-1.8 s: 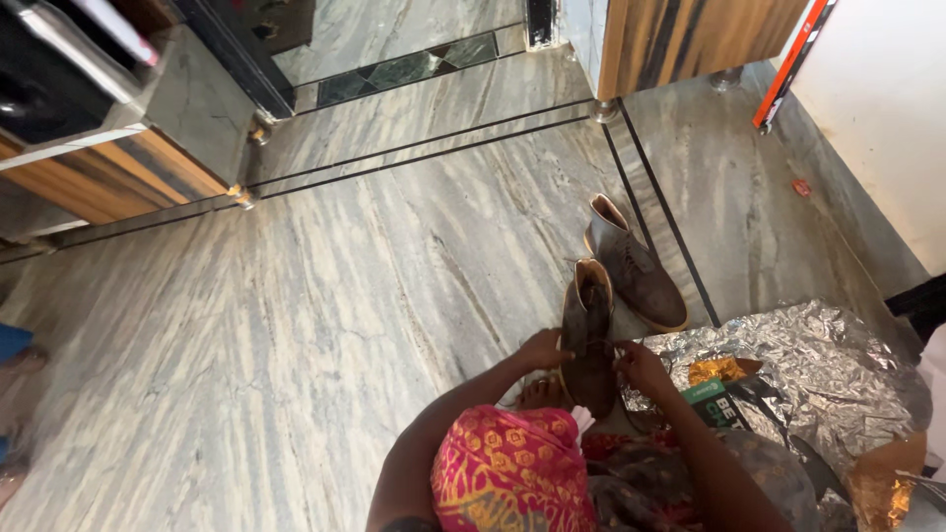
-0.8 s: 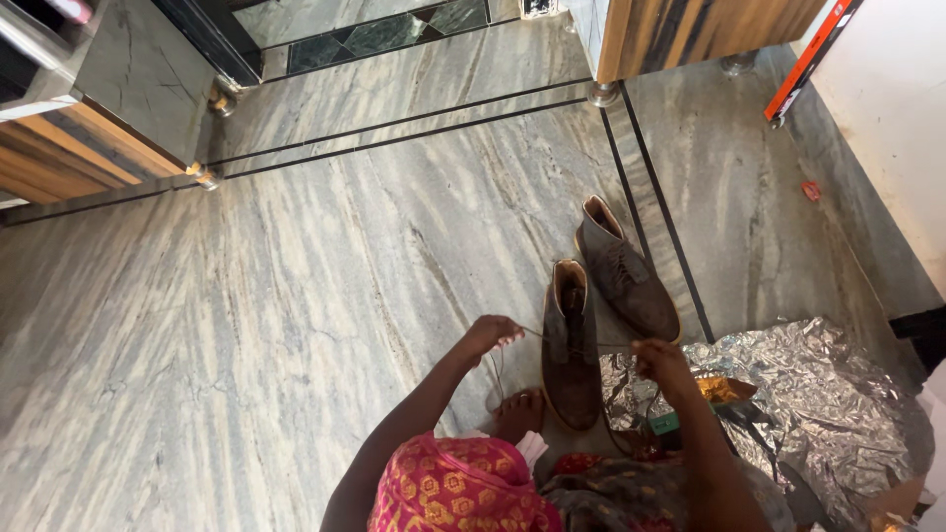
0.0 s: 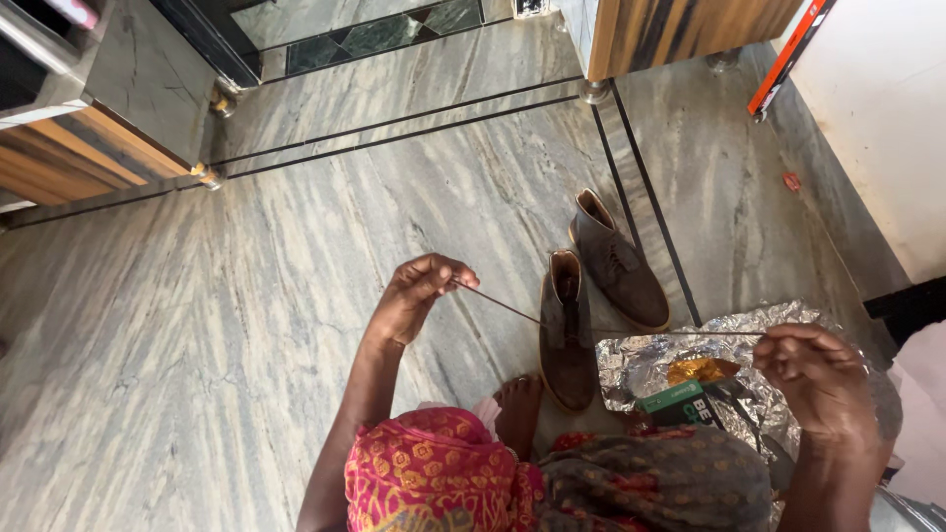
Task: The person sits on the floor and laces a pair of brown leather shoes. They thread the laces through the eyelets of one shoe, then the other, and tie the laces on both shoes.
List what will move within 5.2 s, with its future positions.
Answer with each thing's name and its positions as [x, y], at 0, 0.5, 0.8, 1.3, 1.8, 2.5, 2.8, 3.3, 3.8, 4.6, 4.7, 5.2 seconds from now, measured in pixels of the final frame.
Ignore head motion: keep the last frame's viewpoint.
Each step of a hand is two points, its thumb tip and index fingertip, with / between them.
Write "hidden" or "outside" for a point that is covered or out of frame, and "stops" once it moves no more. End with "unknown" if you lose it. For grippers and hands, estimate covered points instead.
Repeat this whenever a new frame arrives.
left hand: [448, 269]/[458, 277] [530, 284]/[538, 274] [548, 274]/[566, 262] [526, 281]/[535, 282] [579, 322]/[550, 312] [550, 328]/[547, 332] [548, 326]/[548, 330] [546, 326]/[547, 329] [545, 325]/[546, 328] [548, 326]/[548, 326] [538, 321]/[539, 315] [332, 319]/[325, 320]
right hand: [787, 343]/[780, 335] [872, 384]/[862, 373] [902, 371]/[883, 351] [677, 293]/[667, 295] [589, 333]/[590, 330] [565, 327]/[570, 322] [566, 326]/[569, 320] [564, 326]/[565, 320] [563, 328]/[565, 322] [556, 323]/[557, 317] [567, 322]/[567, 309] [638, 310]/[635, 302]

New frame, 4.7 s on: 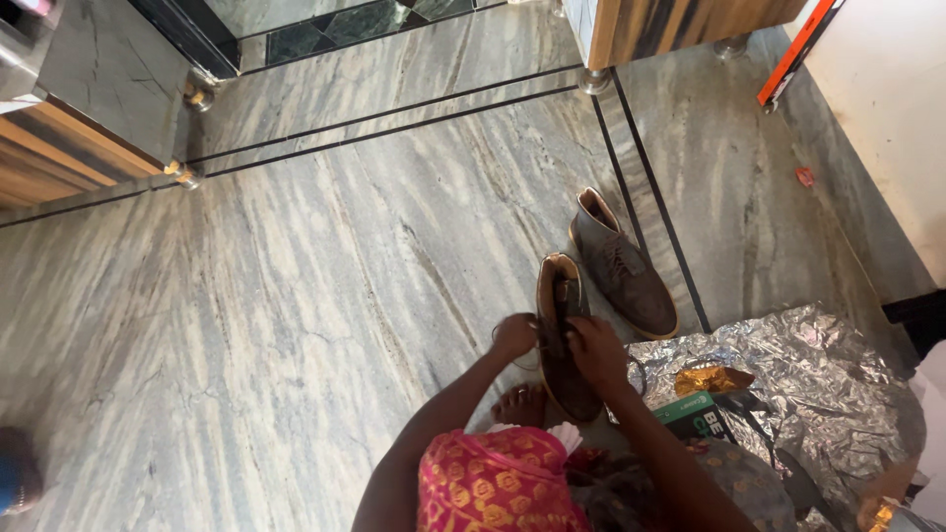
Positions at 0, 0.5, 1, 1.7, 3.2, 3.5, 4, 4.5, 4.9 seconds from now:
brown shoelace: [554, 335] [565, 335] [570, 331] [569, 334] [580, 330] [581, 329] [581, 329] [572, 331] [573, 338]
left hand: [538, 327]/[540, 320] [322, 328]/[314, 329] [481, 320]/[497, 324] [572, 354]/[568, 350] [582, 335]/[573, 332] [582, 333]/[574, 329] [583, 334]/[576, 329] [545, 327]/[543, 325] [525, 380]/[516, 350]
right hand: [570, 333]/[570, 319] [646, 320]/[643, 312] [602, 332]/[596, 310] [586, 329]/[590, 318] [593, 328]/[589, 320] [591, 329]/[588, 321] [593, 330]/[587, 321] [655, 304]/[654, 305] [830, 342]/[824, 340]

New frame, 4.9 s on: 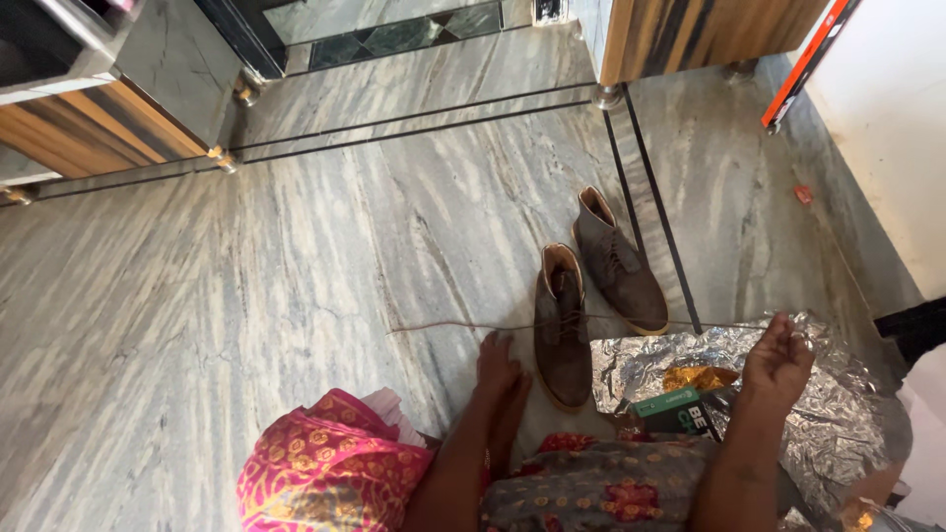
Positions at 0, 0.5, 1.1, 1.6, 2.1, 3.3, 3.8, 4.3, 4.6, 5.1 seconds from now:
brown leather shoe: [562, 325] [562, 325] [562, 325] [562, 325] [551, 333] [556, 351] stops
brown shoelace: [566, 322] [563, 320] [560, 319] [552, 327] [547, 335] [560, 347] [561, 342] [568, 339] stops
left hand: [519, 361]/[511, 333] [514, 352]/[508, 311] [477, 328]/[477, 333] [446, 271]/[451, 287] [409, 313]/[409, 311] [534, 335]/[535, 329] [552, 342]/[549, 336] [566, 331]/[565, 325] stops
right hand: [807, 331]/[802, 329] [850, 388]/[842, 379] [735, 318]/[730, 315] [822, 336]/[814, 336] [857, 402]/[849, 409] [622, 319]/[620, 310] [571, 327]/[583, 322] [583, 319]/[577, 323] stops

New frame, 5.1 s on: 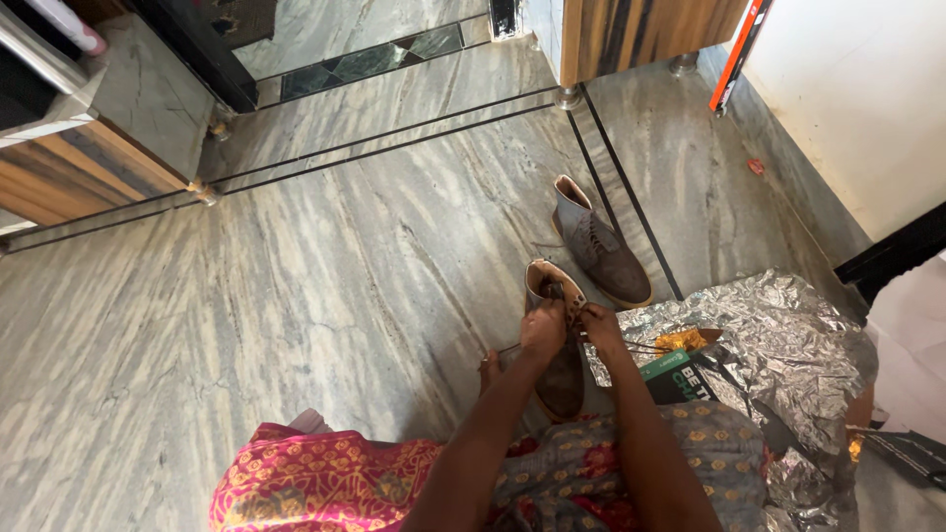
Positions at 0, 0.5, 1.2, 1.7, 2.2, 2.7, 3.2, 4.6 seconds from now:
left hand: [561, 315]/[559, 312] [562, 319]/[556, 311] [567, 320]/[561, 314] [566, 319]/[561, 312] [544, 313]/[541, 309] [533, 318]/[532, 313] [533, 319]/[529, 310] [561, 362]/[566, 365]
right hand: [577, 309]/[571, 314] [578, 310]/[574, 315] [579, 309]/[575, 314] [575, 317]/[571, 315] [669, 272]/[667, 275] [685, 297]/[687, 281] [579, 347]/[573, 336] [629, 302]/[624, 308]

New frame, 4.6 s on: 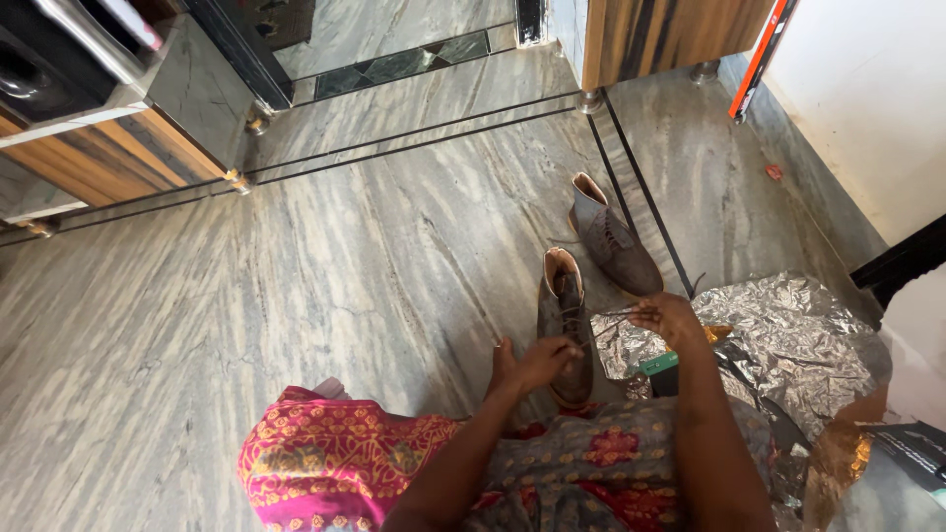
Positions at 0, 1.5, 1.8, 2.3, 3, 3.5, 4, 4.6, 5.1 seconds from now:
brown shoelace: [576, 319] [564, 315] [561, 318] [558, 317] [558, 314] [562, 313] [572, 317] stops
left hand: [575, 350]/[580, 353] [552, 302]/[543, 305] [550, 306]/[543, 309] [550, 312]/[548, 312] [549, 317]/[547, 312] [370, 337]/[377, 331] [369, 339]/[380, 330] [380, 282]/[380, 279] [534, 288]/[533, 282]
right hand: [644, 295]/[639, 301] [568, 313]/[569, 309] [562, 312]/[565, 310] [562, 314]/[563, 313] [561, 312]/[559, 305] [597, 293]/[599, 293] [667, 306]/[664, 311] [863, 312]/[861, 315] [579, 289]/[596, 283]

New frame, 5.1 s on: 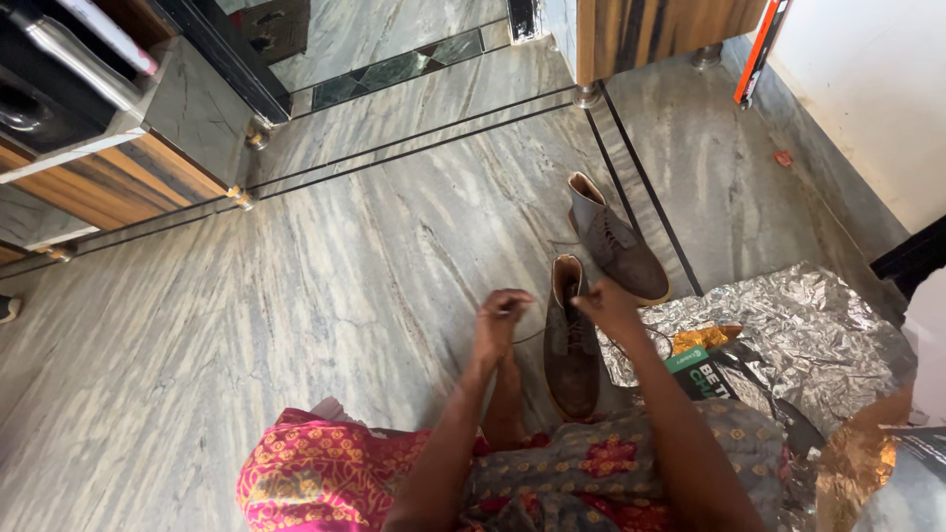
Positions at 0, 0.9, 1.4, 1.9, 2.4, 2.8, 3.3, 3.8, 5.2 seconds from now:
left hand: [528, 302]/[526, 297] [586, 312]/[585, 294] [586, 308]/[583, 298] [574, 310]/[573, 304] [546, 316]/[544, 306] [566, 331]/[553, 313] [563, 311]/[555, 300] [552, 314]/[538, 297] [550, 317]/[542, 311]
right hand: [575, 301]/[593, 294] [598, 305]/[595, 309] [597, 308]/[593, 310] [605, 307]/[604, 305] [706, 286]/[723, 283] [592, 351]/[588, 315] [593, 359]/[600, 346] [610, 323]/[615, 321] [768, 314]/[756, 307]

